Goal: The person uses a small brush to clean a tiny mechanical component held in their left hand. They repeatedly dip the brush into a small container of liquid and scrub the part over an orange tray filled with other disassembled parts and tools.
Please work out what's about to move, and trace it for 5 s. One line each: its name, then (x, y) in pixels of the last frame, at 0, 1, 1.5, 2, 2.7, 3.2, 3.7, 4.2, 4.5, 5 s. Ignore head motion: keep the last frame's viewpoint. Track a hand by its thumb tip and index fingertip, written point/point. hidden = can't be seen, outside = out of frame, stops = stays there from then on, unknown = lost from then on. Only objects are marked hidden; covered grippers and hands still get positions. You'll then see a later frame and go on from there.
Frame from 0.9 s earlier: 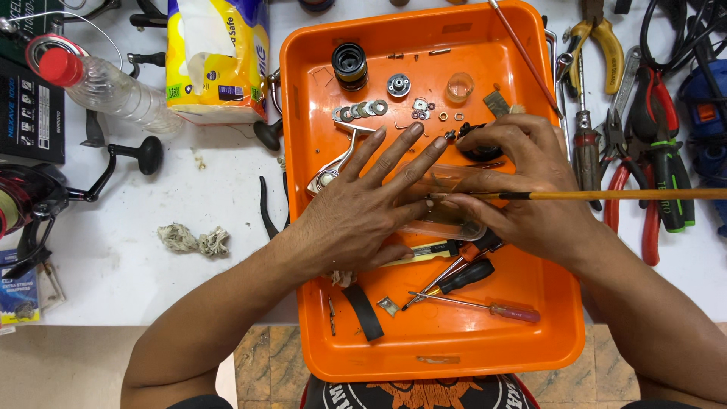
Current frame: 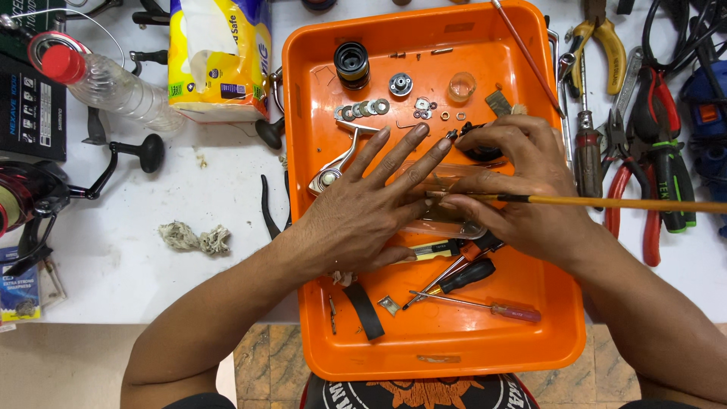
thin paintbrush with orange handle: (585, 201) (587, 180) (589, 177) (590, 187) (585, 200) (583, 198) (585, 201) (582, 206) (584, 206) (578, 209)
tiny metal reel part: (432, 199) (438, 205) (428, 206) (436, 208) (432, 201) (430, 196) (425, 193) (418, 190) (419, 192) (417, 198)
left hand: (420, 253)/(438, 195) (414, 246)/(431, 199) (415, 245)/(447, 184) (413, 245)/(428, 192) (420, 249)/(432, 182) (418, 248)/(427, 185) (419, 250)/(431, 182) (415, 241)/(430, 162) (415, 242)/(413, 181) (413, 240)/(406, 185)

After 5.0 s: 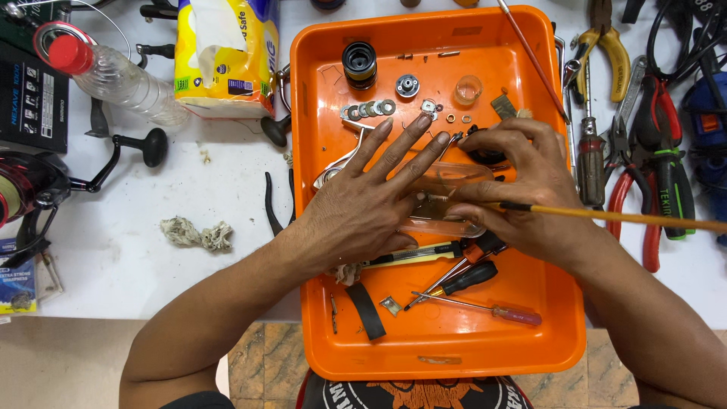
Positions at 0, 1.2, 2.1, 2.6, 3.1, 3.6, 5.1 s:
thin paintbrush with orange handle: (585, 214) (580, 166) (579, 156) (581, 158) (581, 158) (579, 158) (589, 157)
left hand: (417, 241)/(412, 185) (421, 247)/(429, 179) (423, 253)/(443, 166) (423, 253)/(444, 169) (421, 254)/(448, 172) (422, 256)/(441, 175) (423, 258)/(445, 178)
right hand: (447, 214)/(452, 191) (436, 194)/(445, 181) (438, 191)/(443, 183) (440, 189)/(445, 179) (443, 192)/(447, 181) (442, 191)/(448, 181) (450, 187)/(458, 180)

